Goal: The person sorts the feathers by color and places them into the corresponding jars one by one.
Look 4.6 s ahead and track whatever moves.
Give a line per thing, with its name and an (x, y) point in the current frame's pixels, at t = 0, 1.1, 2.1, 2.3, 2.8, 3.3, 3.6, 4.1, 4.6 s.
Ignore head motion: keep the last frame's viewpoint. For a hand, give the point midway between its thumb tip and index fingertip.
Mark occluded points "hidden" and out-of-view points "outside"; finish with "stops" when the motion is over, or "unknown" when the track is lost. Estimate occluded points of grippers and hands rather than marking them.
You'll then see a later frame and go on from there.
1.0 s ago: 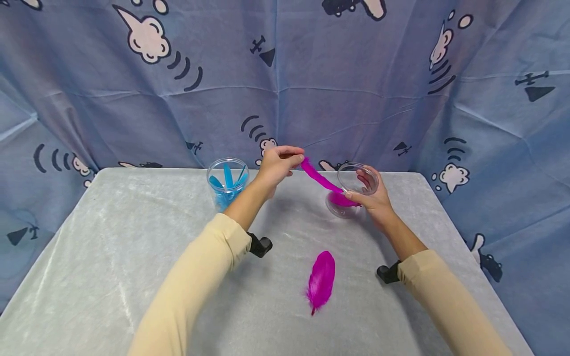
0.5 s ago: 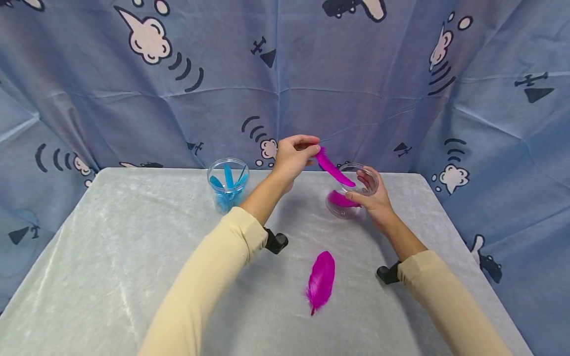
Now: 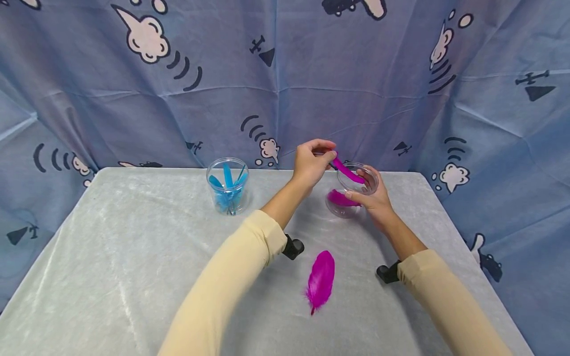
magenta feather: (348, 173) (348, 195) (343, 194) stops
broad magenta feather: (322, 280) (322, 280) (322, 280) (322, 280) (322, 280) (321, 280) (320, 280) (321, 265) (326, 227)
left hand: (346, 150) (361, 174) (352, 221) (348, 232) (342, 250) (340, 254) (340, 254) (339, 237) (338, 199)

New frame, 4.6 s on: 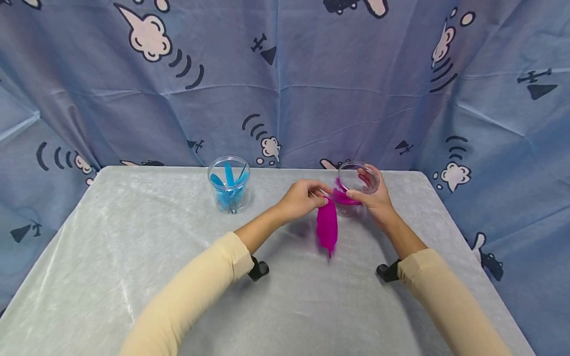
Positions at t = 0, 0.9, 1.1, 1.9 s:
broad magenta feather: (327, 225) (342, 171) (343, 166) (354, 171)
left hand: (339, 197) (337, 146) (338, 146) (351, 160)

